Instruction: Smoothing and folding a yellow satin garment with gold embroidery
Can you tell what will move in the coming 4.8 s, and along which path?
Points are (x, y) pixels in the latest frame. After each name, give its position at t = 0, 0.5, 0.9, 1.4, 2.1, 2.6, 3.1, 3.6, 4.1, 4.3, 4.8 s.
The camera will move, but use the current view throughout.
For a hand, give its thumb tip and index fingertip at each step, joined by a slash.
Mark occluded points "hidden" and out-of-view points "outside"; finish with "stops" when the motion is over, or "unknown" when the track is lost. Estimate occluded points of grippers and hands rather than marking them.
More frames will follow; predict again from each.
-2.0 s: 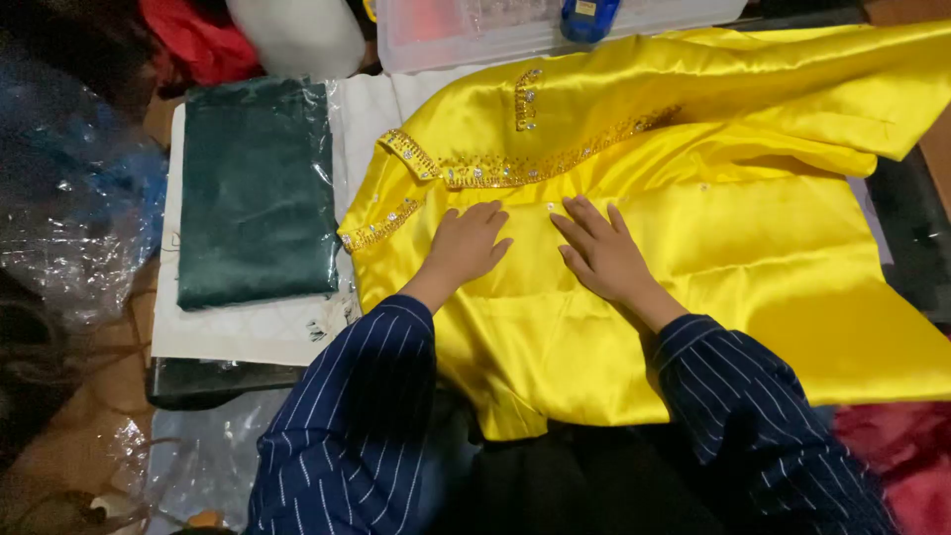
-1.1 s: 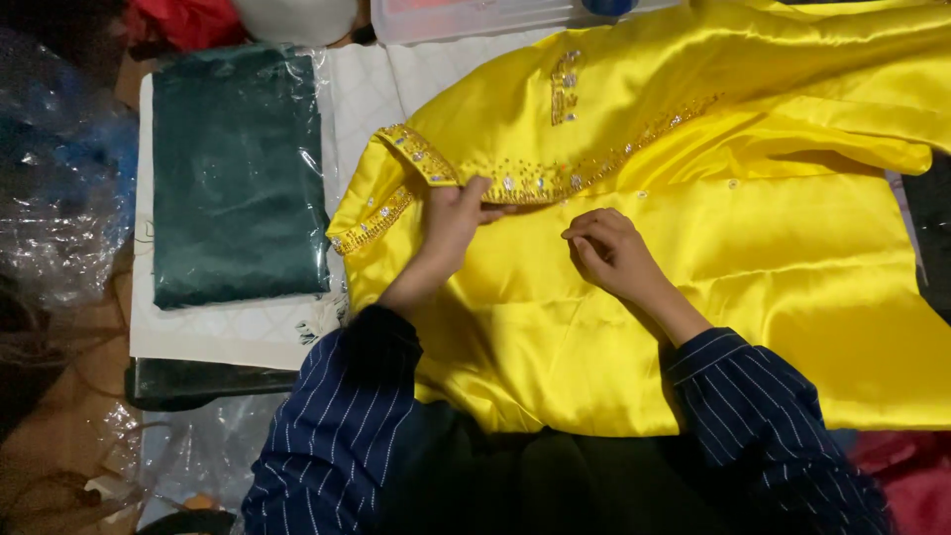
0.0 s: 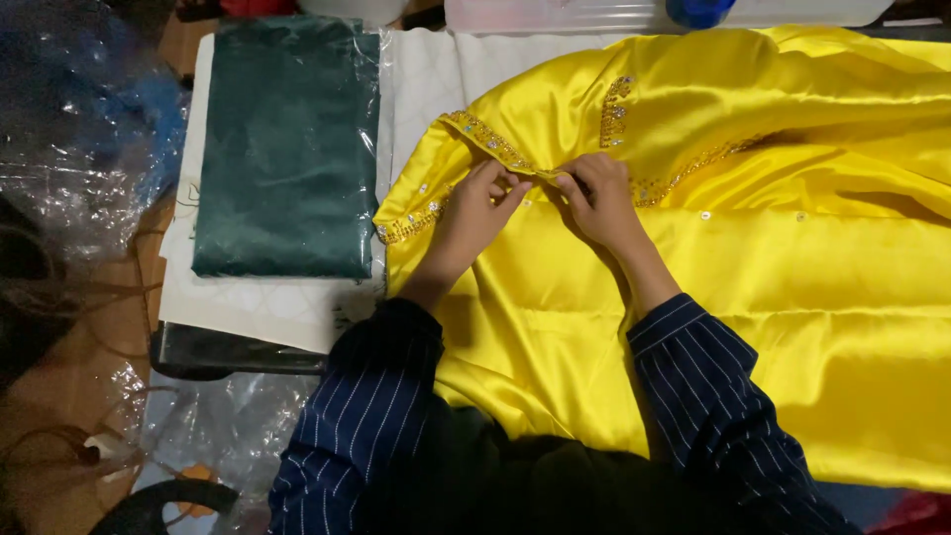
left hand: (525, 189)/(510, 188) (540, 182)/(502, 187) (556, 195)/(534, 184) (530, 202)/(523, 201) (523, 200)/(515, 207) (525, 221)/(526, 202) (535, 214)/(523, 204) (544, 209)/(525, 201) (544, 208)/(525, 204) (547, 209)/(523, 206) (541, 203)/(526, 202)
right hand: (557, 179)/(558, 175) (554, 186)/(553, 174) (546, 202)/(544, 182) (551, 190)/(550, 184) (534, 210)/(535, 194) (546, 192)/(545, 187) (557, 205)/(541, 189) stops

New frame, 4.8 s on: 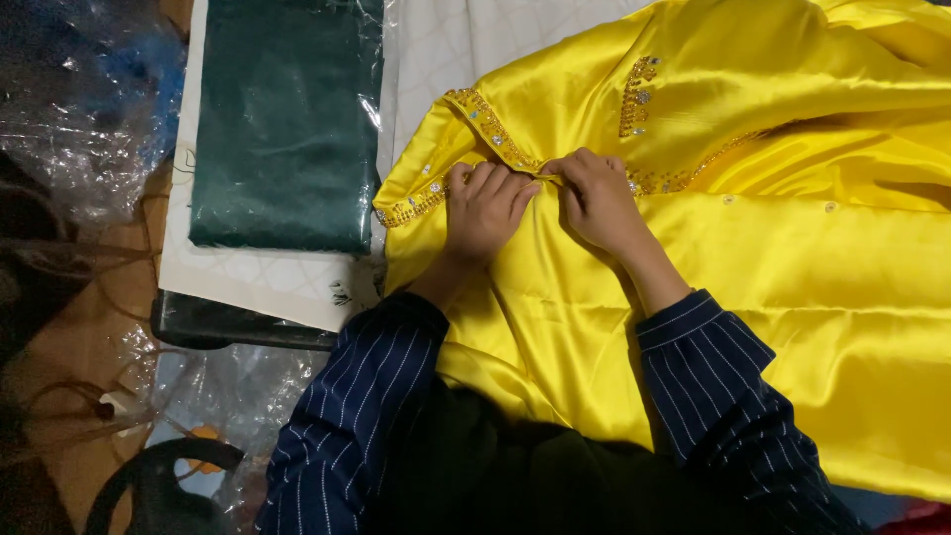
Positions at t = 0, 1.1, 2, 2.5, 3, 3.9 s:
right hand: (565, 187)/(545, 173) (539, 200)/(543, 181) (549, 174)/(545, 177) (548, 176)/(543, 177) (549, 175)/(544, 176) (535, 197)/(540, 177)

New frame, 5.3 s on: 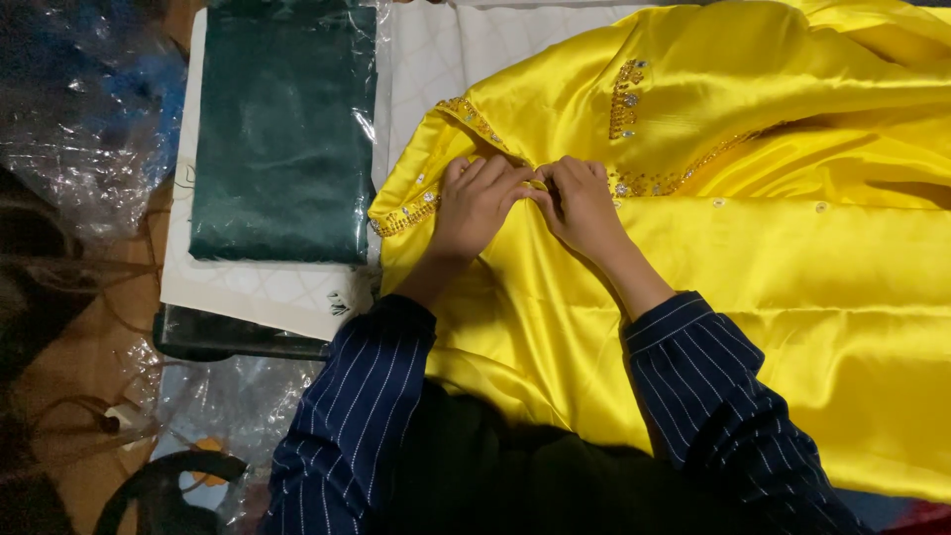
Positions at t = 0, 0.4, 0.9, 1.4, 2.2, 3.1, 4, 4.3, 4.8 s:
left hand: (537, 193)/(536, 172) (538, 189)/(533, 170) (535, 189)/(528, 174) (536, 189)/(525, 176) (531, 187)/(522, 183) (521, 181)/(521, 181) (526, 183)/(526, 177) (522, 179)/(528, 172) (527, 171)/(522, 185)

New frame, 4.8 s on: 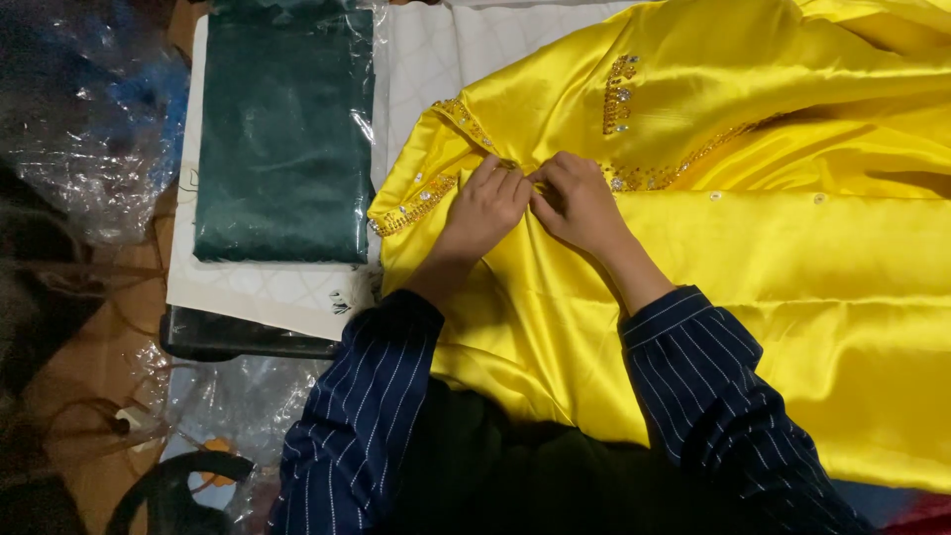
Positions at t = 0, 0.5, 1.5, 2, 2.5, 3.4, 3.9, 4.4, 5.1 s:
yellow satin shirt with gold embroidery: (739, 220) (738, 218) (726, 221) (740, 222) (739, 226) (734, 227) (732, 225) (722, 231) (723, 234)
left hand: (524, 173)/(519, 187) (522, 183)/(525, 176) (499, 186)/(488, 172) (582, 197)/(584, 196) (574, 174)/(577, 183) (582, 173)/(586, 170) (585, 182)/(584, 176) (599, 201)/(596, 203) (597, 204)/(594, 204)
right hand: (528, 197)/(536, 184) (536, 187)/(536, 165) (580, 192)/(583, 172) (595, 178)/(591, 165) (597, 189)/(589, 168) (617, 193)/(627, 188) (629, 205)/(620, 198) (608, 222)/(620, 210) (610, 220)/(619, 211)

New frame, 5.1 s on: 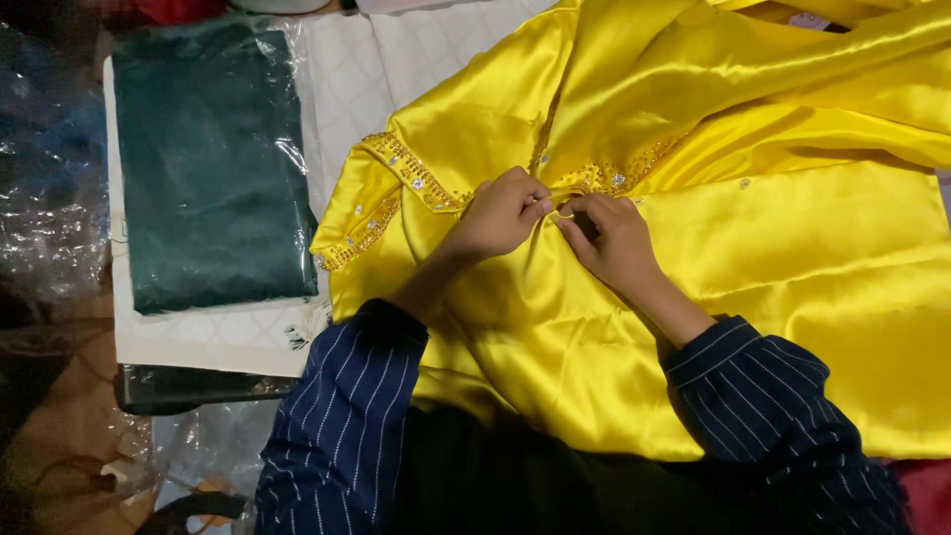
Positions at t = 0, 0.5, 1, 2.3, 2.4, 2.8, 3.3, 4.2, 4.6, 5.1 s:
left hand: (545, 207)/(542, 206) (544, 205)/(543, 203) (544, 207)/(543, 207) (553, 225)/(548, 200) (553, 223)/(546, 203) (553, 218)/(550, 202) (564, 209)/(547, 202) (551, 203)/(538, 207) (543, 200)/(543, 195) (540, 202)/(547, 188)

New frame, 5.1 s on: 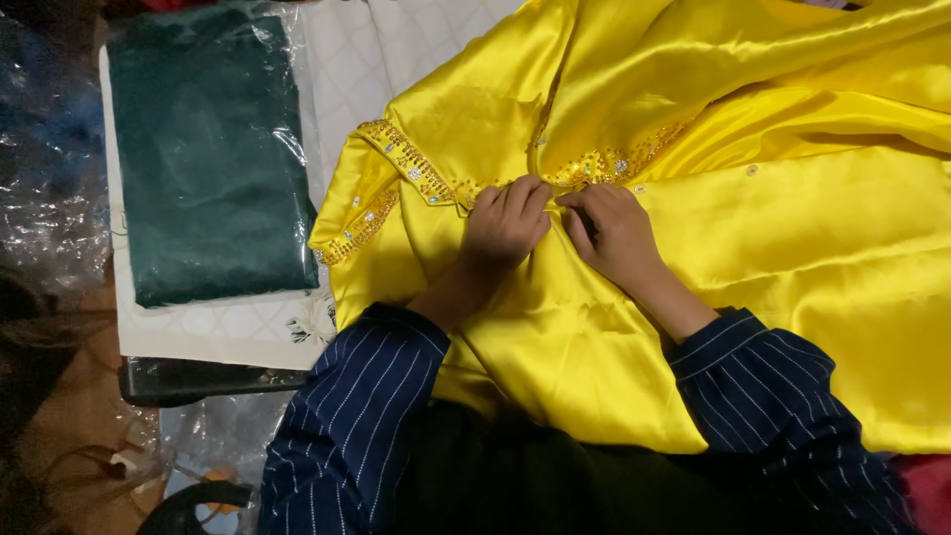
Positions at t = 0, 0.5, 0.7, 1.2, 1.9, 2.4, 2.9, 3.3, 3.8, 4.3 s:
left hand: (542, 197)/(549, 181) (548, 201)/(543, 207) (553, 199)/(542, 209) (543, 208)/(545, 205) (546, 210)/(544, 199) (546, 203)/(551, 202) (555, 182)/(559, 176) (587, 157)/(588, 163) (593, 170)/(588, 161) (585, 151)/(589, 152)
right hand: (570, 211)/(563, 202) (572, 210)/(563, 201) (572, 209)/(561, 199) (570, 214)/(563, 204) (580, 217)/(585, 205) (637, 243)/(632, 221) (646, 191)/(658, 169) (648, 188)/(654, 173) (646, 186)/(650, 176) (640, 188)/(649, 176)

